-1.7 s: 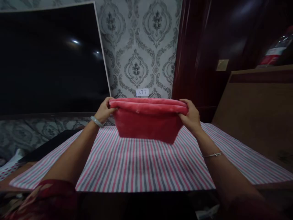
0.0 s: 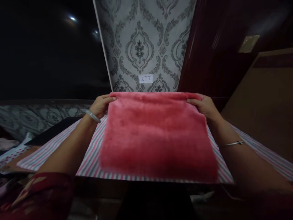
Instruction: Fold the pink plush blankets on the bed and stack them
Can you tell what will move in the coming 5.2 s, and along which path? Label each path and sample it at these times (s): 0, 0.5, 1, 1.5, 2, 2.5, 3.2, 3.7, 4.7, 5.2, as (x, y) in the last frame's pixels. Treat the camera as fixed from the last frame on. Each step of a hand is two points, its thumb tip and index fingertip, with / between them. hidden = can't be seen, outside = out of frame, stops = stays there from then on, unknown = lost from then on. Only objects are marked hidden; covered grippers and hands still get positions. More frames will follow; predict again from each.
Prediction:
pink plush blanket: (157, 133) (151, 136) stops
left hand: (118, 99)/(116, 99) (119, 149)/(122, 145) (142, 133)/(141, 125) (145, 145)/(140, 131) (144, 144)/(139, 131) (157, 163)/(155, 144) (157, 168)/(155, 148) (147, 165)/(145, 145) (152, 159)/(152, 142) (174, 173)/(174, 150)
right hand: (186, 100)/(186, 97) (183, 154)/(177, 146) (158, 135)/(156, 126) (156, 144)/(155, 134) (162, 146)/(161, 136) (151, 137)/(144, 132) (149, 124)/(147, 120) (132, 136)/(126, 132) (147, 130)/(144, 124) (158, 124)/(157, 120)

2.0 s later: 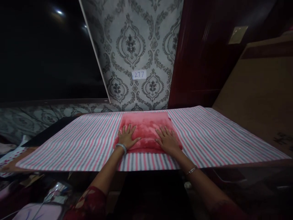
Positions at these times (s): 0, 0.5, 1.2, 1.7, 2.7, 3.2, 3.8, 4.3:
left hand: (140, 138)/(135, 126) (151, 154)/(150, 137) (152, 159)/(150, 140) (143, 157)/(140, 139) (146, 151)/(146, 136) (167, 162)/(167, 142) (157, 153)/(157, 136) (155, 161)/(152, 142)
right hand: (156, 139)/(156, 130) (145, 131)/(139, 127) (144, 119)/(142, 115) (128, 132)/(122, 128) (142, 124)/(139, 119) (153, 118)/(152, 115) (146, 124)/(143, 118) (141, 121)/(140, 116)

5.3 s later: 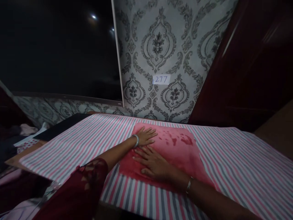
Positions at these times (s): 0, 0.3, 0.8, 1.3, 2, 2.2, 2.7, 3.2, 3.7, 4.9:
left hand: (155, 142)/(158, 135) (151, 130)/(153, 127) (161, 129)/(163, 126) (187, 144)/(192, 137) (178, 127)/(177, 123) (160, 135)/(159, 126) (149, 145)/(149, 136) (138, 168)/(142, 153) (129, 162)/(124, 150) (128, 160)/(124, 158)
right hand: (140, 173)/(133, 158) (140, 171)/(133, 156) (142, 168)/(137, 155) (163, 176)/(158, 158) (163, 175)/(158, 157) (163, 175)/(158, 158) (167, 176)/(161, 161) (198, 182)/(194, 164) (214, 180)/(205, 172) (214, 172)/(213, 160)

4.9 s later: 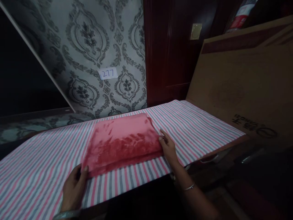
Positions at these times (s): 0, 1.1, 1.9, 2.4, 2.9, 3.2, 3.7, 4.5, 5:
left hand: (89, 166)/(87, 166) (86, 167)/(83, 169) (79, 168)/(83, 168) (85, 163)/(85, 165) (90, 166)/(88, 166) (79, 166)/(80, 167) (92, 147)/(91, 152) (94, 139)/(93, 146) (102, 121)/(98, 125)
right hand: (160, 137)/(160, 130) (157, 141)/(155, 140) (155, 146)/(153, 140) (157, 142)/(156, 142) (156, 147)/(152, 143) (158, 137)/(157, 135) (154, 139)/(150, 135) (149, 129)/(149, 131) (141, 120)/(143, 120)

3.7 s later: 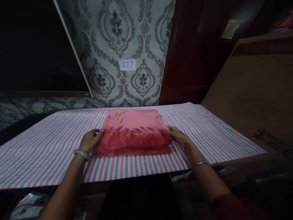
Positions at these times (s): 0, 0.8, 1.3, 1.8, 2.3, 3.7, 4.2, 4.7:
left hand: (104, 130)/(102, 134) (107, 124)/(105, 129) (114, 109)/(110, 112) (112, 111)/(111, 113) (115, 110)/(113, 112) (112, 112)/(110, 112) unknown
right hand: (163, 134)/(160, 131) (159, 124)/(159, 126) (152, 115)/(154, 115) (156, 111)/(155, 113) (156, 110)/(153, 110) (157, 111)/(157, 111) (165, 125)/(164, 127) (172, 137)/(167, 134)

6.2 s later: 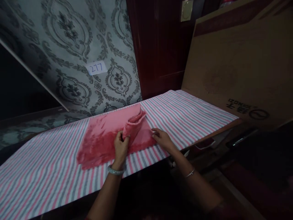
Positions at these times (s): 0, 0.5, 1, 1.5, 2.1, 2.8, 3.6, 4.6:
left hand: (129, 136)/(128, 133) (129, 136)/(128, 133) (129, 136)/(128, 134) (129, 136)/(129, 134) (134, 140)/(134, 134) (73, 183)/(75, 183) (88, 170)/(91, 171) (83, 168)/(82, 170)
right hand: (152, 136)/(149, 131) (154, 135)/(152, 135) (153, 139)/(150, 138) (150, 142)/(146, 140) (152, 140)/(149, 137) (153, 144)/(153, 143) (149, 145)/(153, 144) (153, 137)/(156, 136)

